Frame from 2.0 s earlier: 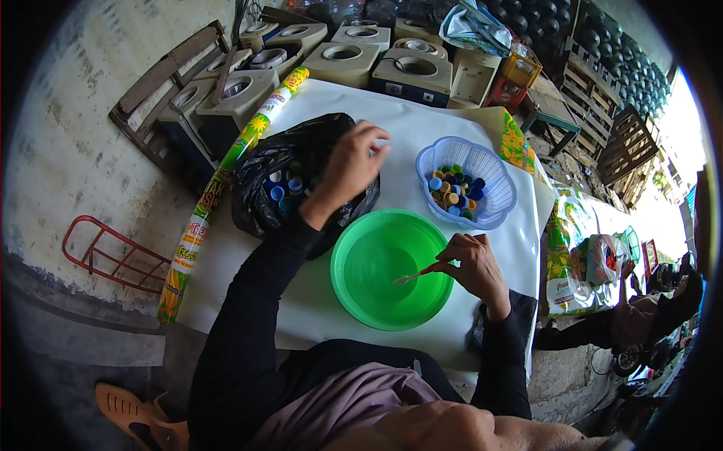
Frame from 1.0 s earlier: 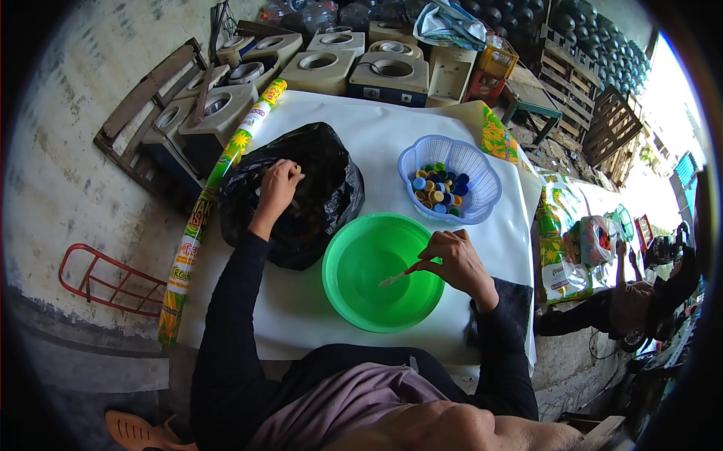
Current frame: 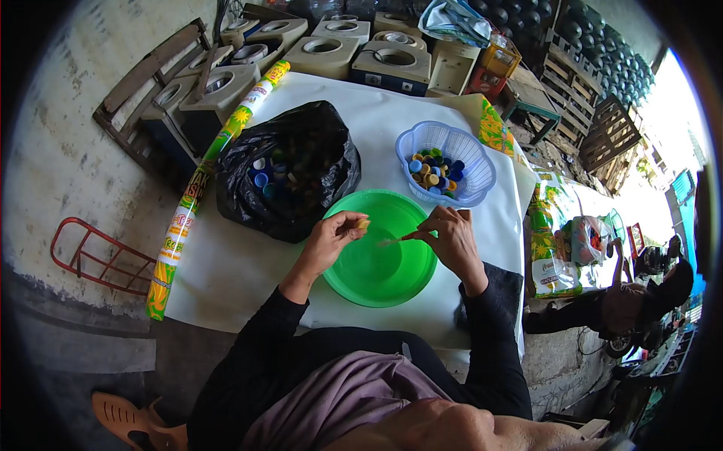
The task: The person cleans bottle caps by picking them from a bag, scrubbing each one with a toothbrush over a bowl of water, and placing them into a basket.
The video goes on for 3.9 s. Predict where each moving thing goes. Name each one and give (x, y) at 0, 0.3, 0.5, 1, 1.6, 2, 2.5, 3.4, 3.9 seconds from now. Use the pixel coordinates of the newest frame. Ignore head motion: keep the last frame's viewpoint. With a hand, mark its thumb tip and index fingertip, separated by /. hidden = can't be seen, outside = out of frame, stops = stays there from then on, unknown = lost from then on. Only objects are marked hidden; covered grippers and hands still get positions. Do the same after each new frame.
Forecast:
red and white toothbrush: (403, 238) (401, 224) (404, 220) (407, 235) (400, 225) (398, 225) (402, 238) (399, 227) (399, 226)
right hand: (416, 238)/(422, 231) (419, 226)/(422, 223) (424, 221)/(425, 218) (417, 233)/(423, 229) (419, 227)/(422, 226) (419, 227)/(422, 224) (412, 236)/(419, 232) (419, 226)/(422, 221) (417, 229)/(421, 224)

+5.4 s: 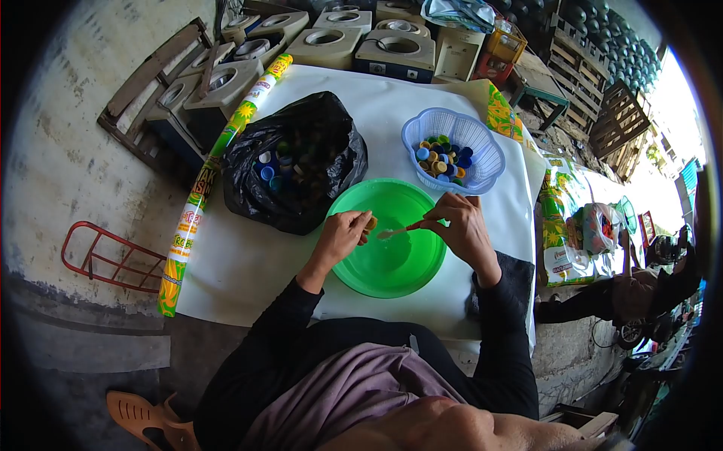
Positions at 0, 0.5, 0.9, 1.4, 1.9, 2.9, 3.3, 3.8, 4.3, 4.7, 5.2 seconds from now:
red and white toothbrush: (408, 228) (402, 219) (407, 224) (415, 220) (417, 212) (411, 233) (409, 228) (404, 228) (402, 248) (409, 230) (410, 243)
light blue bottle cap: hidden hidden hidden hidden hidden hidden hidden hidden (301, 167) (364, 219) (377, 229)
left hand: (370, 212)/(369, 224) (371, 214)/(372, 227) (369, 226)/(369, 212) (371, 233)/(372, 219) (374, 231)/(375, 217) (442, 150)/(441, 132) (304, 146)/(305, 142) (305, 163)/(307, 158) (306, 171)/(305, 162) (365, 227)/(372, 211) (376, 231)/(386, 216)
right hand: (421, 227)/(428, 222) (419, 221)/(423, 213) (422, 222)/(428, 220) (424, 219)/(431, 214) (429, 213)/(435, 211) (426, 230)/(433, 223) (423, 228)/(429, 219) (421, 230)/(423, 223) (420, 251)/(419, 241) (432, 246)/(434, 239) (429, 261)/(433, 255)

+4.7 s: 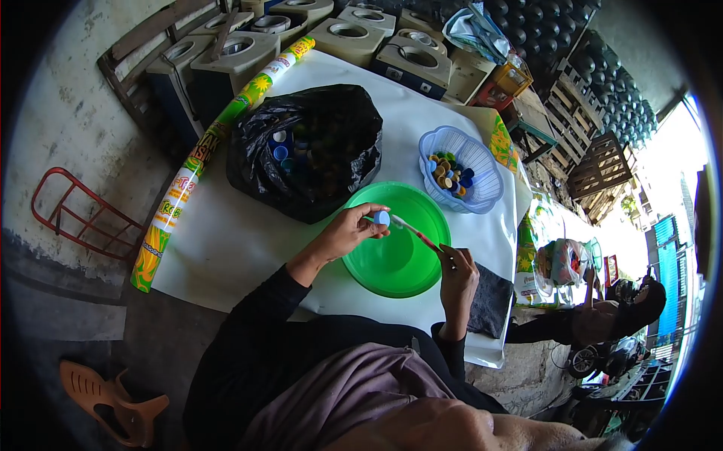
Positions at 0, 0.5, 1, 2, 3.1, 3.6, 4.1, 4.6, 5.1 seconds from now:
red and white toothbrush: (420, 236) (418, 248) (422, 249) (418, 248) (422, 252) (422, 242) (425, 223) (424, 218) (422, 217)
light blue bottle cap: (382, 219) (392, 230) (386, 235) (383, 235) stops
left hand: (384, 226)/(389, 212) (392, 232)/(401, 219) (390, 242)/(395, 224) (385, 240)/(385, 229) (387, 238)/(383, 231) (386, 235)/(382, 227) stops
right hand: (441, 254)/(443, 248) (435, 268)/(439, 263) (439, 265)/(442, 261) (442, 258)/(443, 254) (436, 259)/(439, 255) (444, 254)/(446, 250) (448, 234)/(449, 229) (449, 220)/(450, 217) (449, 224)/(447, 221)

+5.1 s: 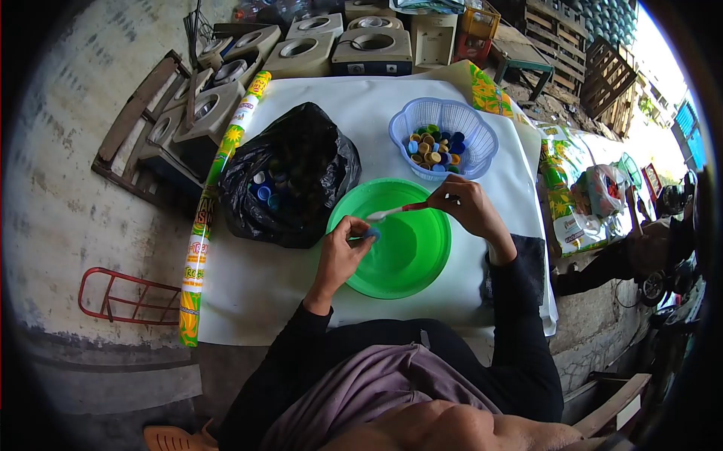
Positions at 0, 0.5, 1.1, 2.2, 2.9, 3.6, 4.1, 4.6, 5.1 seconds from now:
red and white toothbrush: (402, 209) (416, 228) (413, 227) (406, 214) (406, 217) (408, 227) (409, 232) stops
left hand: (372, 238)/(368, 227) (370, 237)/(366, 225) (370, 239)/(365, 223) (370, 218)/(377, 222) (367, 239)/(364, 221) (372, 237)/(368, 218) (373, 237)/(368, 220) (373, 239)/(370, 222) (377, 241)/(370, 225)
right hand: (433, 205)/(431, 202) (432, 217)/(434, 212) (431, 219)/(433, 214) (430, 212)/(429, 204) (433, 214)/(433, 210) (431, 229)/(432, 224) (431, 244)/(433, 239) (433, 253)/(435, 251) (431, 247)/(436, 244)

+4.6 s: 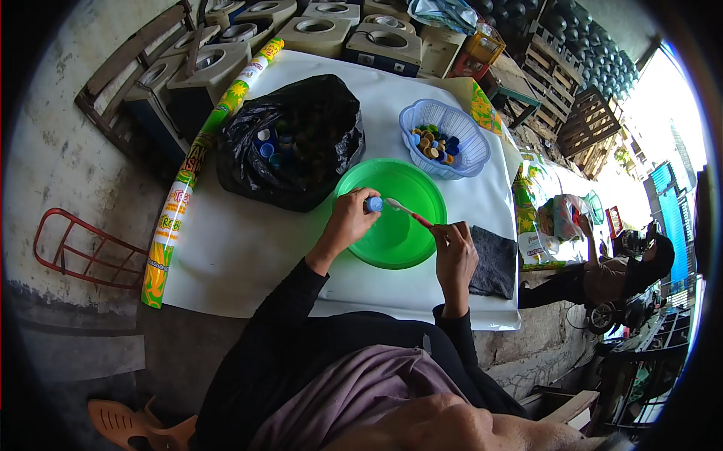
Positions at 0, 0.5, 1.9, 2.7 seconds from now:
right hand: (433, 232)/(435, 230) (432, 226)/(436, 224) (443, 216)/(442, 215) (439, 214)/(439, 211)

